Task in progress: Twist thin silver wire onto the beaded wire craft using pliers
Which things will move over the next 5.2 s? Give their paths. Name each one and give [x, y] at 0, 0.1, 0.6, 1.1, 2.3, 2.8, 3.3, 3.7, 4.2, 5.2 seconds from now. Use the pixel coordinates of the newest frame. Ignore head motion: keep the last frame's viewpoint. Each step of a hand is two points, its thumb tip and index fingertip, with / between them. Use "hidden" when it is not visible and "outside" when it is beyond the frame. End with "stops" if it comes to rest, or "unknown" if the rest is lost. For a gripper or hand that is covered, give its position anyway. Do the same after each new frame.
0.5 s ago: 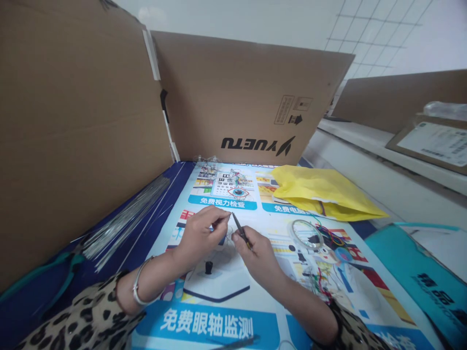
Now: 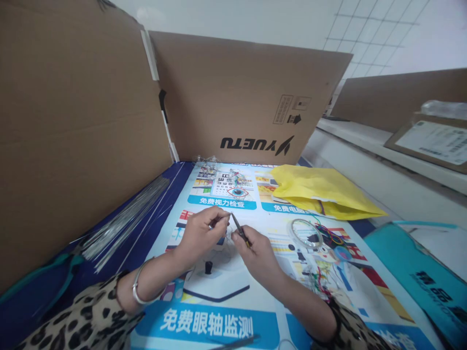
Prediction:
needle-nose pliers with yellow handles: [242, 233] [242, 233] [242, 233] [239, 234] [242, 234] [243, 240] [239, 246] [240, 242] [240, 234] [240, 235]
beaded silver wire craft: [226, 220] [226, 220] [226, 219] [227, 220] [223, 218] [222, 222] [219, 228] [223, 225] [225, 220] [226, 221]
right hand: [235, 234]/[239, 246] [235, 235]/[239, 246] [234, 234]/[237, 244] [234, 236]/[233, 245] [234, 238]/[241, 246] [236, 249]/[244, 257] [232, 255]/[239, 261] [231, 246]/[241, 255] [232, 237]/[237, 249] [231, 238]/[239, 252]

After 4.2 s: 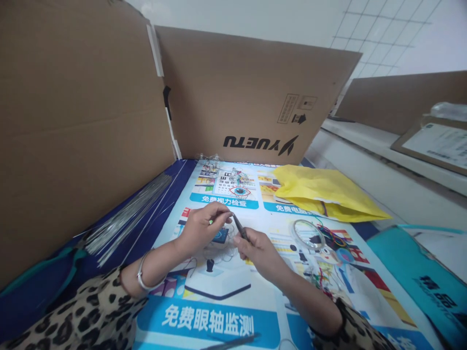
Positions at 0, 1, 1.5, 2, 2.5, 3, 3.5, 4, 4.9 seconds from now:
needle-nose pliers with yellow handles: [243, 233] [242, 234] [242, 234] [242, 234] [243, 239] [251, 232] [242, 240] [237, 249] [247, 236]
beaded silver wire craft: [228, 219] [229, 219] [229, 220] [229, 219] [226, 221] [219, 217] [223, 232] [225, 238] [225, 217]
left hand: [229, 214]/[229, 215] [227, 218]/[229, 220] [227, 218]/[230, 218] [226, 218]/[231, 218] [220, 216]/[225, 221] [219, 212]/[217, 217] [217, 236]/[217, 240] [217, 246]/[217, 253] [227, 213]/[224, 218]
right hand: [235, 236]/[240, 247] [234, 237]/[241, 251] [234, 236]/[239, 251] [234, 236]/[239, 252] [235, 244]/[242, 254] [242, 235]/[246, 240] [244, 239]/[246, 239] [243, 242]/[243, 244] [238, 240]/[243, 249]

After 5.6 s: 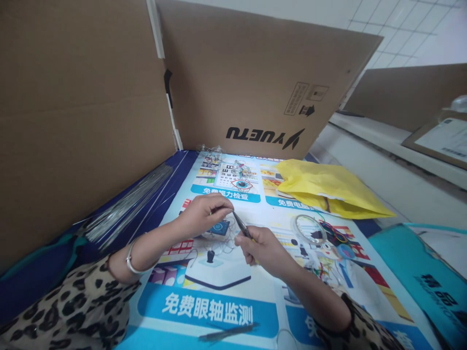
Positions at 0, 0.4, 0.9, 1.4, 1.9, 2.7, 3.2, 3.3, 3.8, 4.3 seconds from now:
needle-nose pliers with yellow handles: [246, 232] [244, 236] [247, 238] [254, 223] [250, 225] [254, 220] [248, 227] [248, 228] stops
beaded silver wire craft: [230, 213] [228, 218] [229, 220] [229, 213] [229, 219] [230, 215] [227, 219] stops
left hand: [228, 209]/[232, 214] [226, 212]/[228, 220] [230, 212]/[227, 218] [228, 210]/[225, 214] [230, 217]/[227, 223] [233, 205]/[233, 213] [232, 206]/[229, 217] [234, 209]/[229, 219] stops
right hand: [236, 238]/[242, 247] [237, 243]/[239, 250] [234, 254]/[237, 260] [253, 224]/[256, 225] [256, 224]/[256, 222] [249, 223]/[255, 224] [251, 226]/[252, 224] [252, 227]/[251, 224] [253, 228]/[250, 225] [249, 230]/[250, 230]

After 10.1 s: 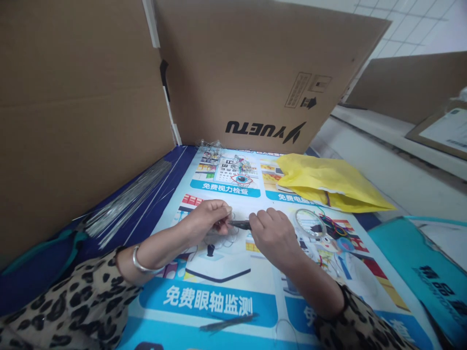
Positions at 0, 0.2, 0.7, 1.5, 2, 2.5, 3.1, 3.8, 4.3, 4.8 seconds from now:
needle-nose pliers with yellow handles: [246, 225] [246, 226] [245, 228] [251, 230] [251, 233] [252, 219] [243, 227] [240, 229] stops
right hand: [255, 222]/[253, 224] [255, 222]/[253, 224] [255, 225]/[253, 231] [249, 234]/[254, 236] [248, 240]/[255, 243] [249, 223]/[250, 222] [248, 225]/[246, 221] [250, 226]/[245, 223] [251, 226]/[247, 226] [248, 228]/[248, 233]

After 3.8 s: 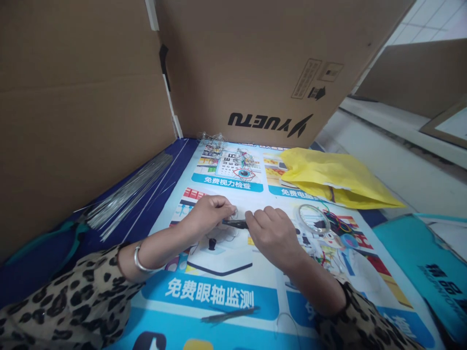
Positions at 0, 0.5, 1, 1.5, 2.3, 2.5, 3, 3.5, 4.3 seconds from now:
needle-nose pliers with yellow handles: [242, 224] [241, 224] [241, 226] [242, 227] [244, 227] [243, 226] [247, 230] [248, 226] [253, 223]
beaded silver wire craft: [233, 214] [233, 215] [233, 215] [232, 216] [232, 216] [233, 214] [237, 217] [231, 209] [236, 227]
left hand: [236, 208]/[228, 218] [236, 208]/[228, 218] [235, 209]/[228, 219] [235, 210]/[228, 219] [237, 209]/[228, 216] [236, 206]/[229, 215] [237, 213]/[234, 221] [232, 201]/[228, 210] [236, 222]/[231, 230]
right hand: [252, 221]/[247, 217] [253, 221]/[250, 221] [250, 223]/[250, 227] [253, 222]/[251, 225] [252, 221]/[249, 219] [254, 222]/[252, 226] [244, 234]/[251, 239] [243, 230]/[247, 234] [239, 228]/[241, 231]

